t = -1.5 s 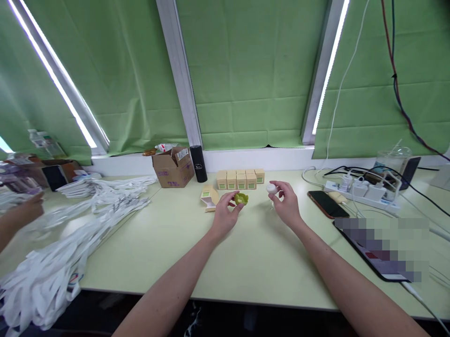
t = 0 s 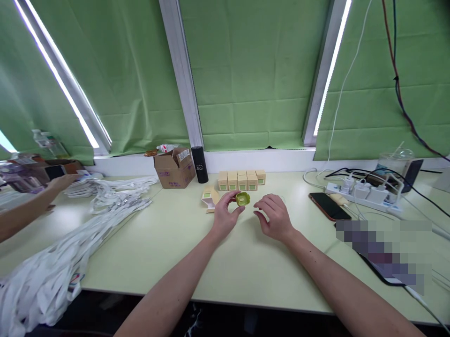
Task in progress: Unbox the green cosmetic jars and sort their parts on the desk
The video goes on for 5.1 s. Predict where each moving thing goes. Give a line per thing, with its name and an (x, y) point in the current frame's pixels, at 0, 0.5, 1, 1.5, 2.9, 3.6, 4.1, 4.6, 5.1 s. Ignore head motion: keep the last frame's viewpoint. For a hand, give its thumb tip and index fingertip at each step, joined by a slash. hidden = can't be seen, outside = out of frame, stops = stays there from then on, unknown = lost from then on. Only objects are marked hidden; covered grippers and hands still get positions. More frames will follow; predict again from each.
green jar lid: (243, 198) (243, 197) (244, 201) (250, 206) (252, 207) (252, 204) (250, 205) (250, 207) (251, 210)
left hand: (244, 206)/(240, 193) (244, 202)/(240, 194) (239, 197)/(246, 209) (242, 199)/(248, 223) (245, 206)/(247, 207) (248, 208)/(246, 197) (249, 212)/(250, 199) (249, 212)/(251, 201) (251, 213)/(255, 203)
right hand: (258, 212)/(253, 210) (255, 216)/(246, 204) (254, 214)/(245, 202) (251, 215)/(248, 199) (253, 213)/(251, 201) (252, 209)/(248, 199) (253, 212)/(253, 199) (256, 210)/(248, 207) (257, 208)/(250, 210)

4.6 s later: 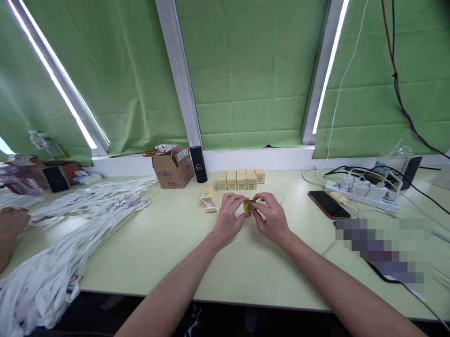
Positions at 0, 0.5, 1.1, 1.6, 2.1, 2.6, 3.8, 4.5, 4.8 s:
green jar lid: (249, 206) (250, 209) (250, 208) (250, 206) (250, 205) (244, 202) (230, 192) (225, 190) (226, 192)
small gold lid knob: hidden hidden hidden hidden hidden (251, 204) (242, 203) stops
left hand: (248, 211)/(250, 200) (249, 213)/(254, 202) (250, 212)/(252, 201) (250, 211)/(251, 200) (249, 211)/(250, 200) (243, 208)/(243, 197) (227, 190)/(229, 199) (226, 191)/(225, 196) (227, 197)/(228, 199)
right hand: (254, 209)/(247, 207) (256, 207)/(249, 209) (258, 205)/(253, 209) (258, 205)/(253, 210) (258, 206)/(252, 210) (259, 204)/(254, 207) (249, 217)/(247, 219) (250, 226)/(246, 230) (250, 226)/(245, 230)

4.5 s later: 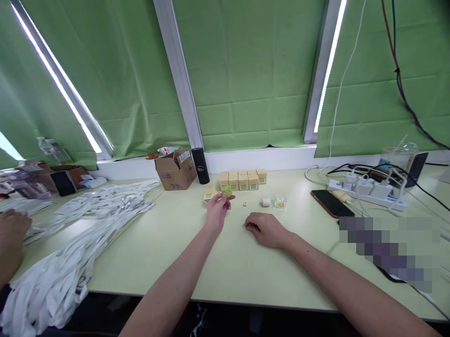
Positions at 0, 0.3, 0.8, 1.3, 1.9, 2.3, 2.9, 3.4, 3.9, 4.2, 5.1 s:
green jar lid: (227, 191) (228, 193) (234, 201) stops
small tan carton with green label: (262, 176) (262, 176) (262, 176) (262, 176) (262, 176) (262, 176) (261, 176) (261, 176) (261, 176) (261, 178) (254, 191)
left hand: (228, 192)/(227, 197) (229, 198)/(231, 200) (231, 205)/(235, 210) (232, 205)/(236, 208) (232, 205)/(236, 206) (218, 195)/(221, 192) (250, 218)/(256, 220) (249, 217)/(254, 219) (249, 216)/(255, 219) (249, 216)/(254, 218) (238, 207)/(240, 194)
right hand: (253, 226)/(249, 230) (253, 226)/(248, 230) (252, 227)/(247, 230) (252, 227)/(247, 230) (246, 224)/(244, 221) (260, 203)/(256, 205) (266, 183)/(262, 176) (266, 182)/(264, 169) (265, 181)/(264, 173) (265, 182)/(262, 174) (259, 191)/(261, 176)

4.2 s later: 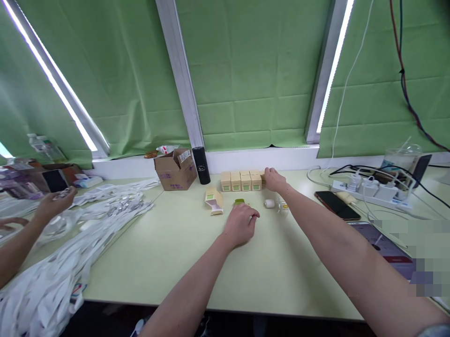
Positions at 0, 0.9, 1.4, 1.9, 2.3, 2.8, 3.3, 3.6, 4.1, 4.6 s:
small tan carton with green label: (264, 178) (261, 192) (256, 219) (256, 218) (256, 218) (254, 217) (254, 216) (252, 210) stops
left hand: (254, 218)/(259, 220) (243, 208)/(245, 195) (241, 210)/(246, 190) (252, 224)/(250, 201) (246, 223)/(248, 203) (242, 222)/(246, 202) (256, 225)/(247, 206) (253, 220)/(246, 205) (247, 217)/(252, 212) (251, 216)/(255, 213)
right hand: (268, 182)/(265, 174) (264, 192)/(267, 177) (262, 229)/(260, 205) (261, 229)/(259, 209) (264, 224)/(262, 208) (270, 220)/(263, 206) (273, 219)/(264, 203) (272, 214)/(266, 200) (263, 221)/(264, 201) (265, 220)/(265, 201)

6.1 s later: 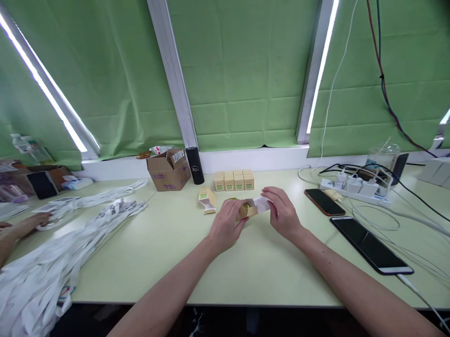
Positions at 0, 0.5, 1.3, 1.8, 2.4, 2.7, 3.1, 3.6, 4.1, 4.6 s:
small tan carton with green label: (249, 208) (246, 207) (248, 212) (244, 208) (242, 198) (229, 194) (226, 192) (230, 196) (246, 203) (252, 197)
clear cosmetic jar with green lid: (244, 210) (245, 208) (249, 207) (251, 206) (263, 204) (256, 212) (249, 229) stops
left hand: (245, 218)/(248, 204) (245, 217)/(246, 197) (247, 218)/(252, 202) (243, 214)/(248, 199) (236, 208)/(236, 190) (230, 201)/(222, 186) (220, 195)/(224, 191) (225, 198)/(231, 193) (234, 200)/(237, 193) (245, 211)/(243, 195)
right hand: (271, 203)/(260, 195) (263, 210)/(254, 203) (253, 210)/(253, 213) (257, 204)/(259, 208) (270, 194)/(271, 199) (261, 201)/(262, 206) (250, 218)/(251, 222) (249, 220)/(248, 220) (251, 208)/(246, 208) (258, 198)/(256, 202)

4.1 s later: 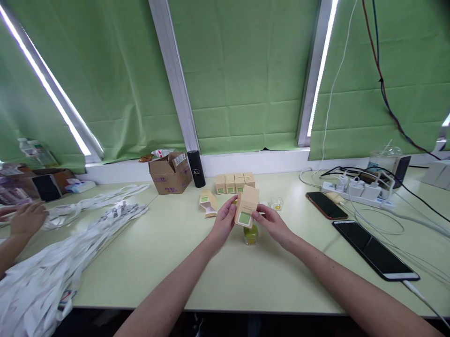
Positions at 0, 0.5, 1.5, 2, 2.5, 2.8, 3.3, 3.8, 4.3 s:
small tan carton with green label: (247, 206) (253, 200) (251, 201) (251, 202) (252, 200) (255, 201) (254, 201) (256, 202) (256, 205)
left hand: (235, 203)/(239, 196) (247, 214)/(244, 198) (246, 213)/(244, 200) (245, 221)/(244, 200) (247, 216)/(243, 203) (246, 214)/(244, 206) (245, 213)/(245, 206) (235, 206)/(239, 202) (238, 206)/(243, 217)
right hand: (252, 211)/(247, 211) (259, 202)/(257, 205) (251, 210)/(252, 205) (253, 208)/(252, 206) (255, 206)/(253, 204) (258, 206)/(252, 212) (258, 207)/(250, 210) (261, 202)/(254, 206) (260, 204)/(256, 206)

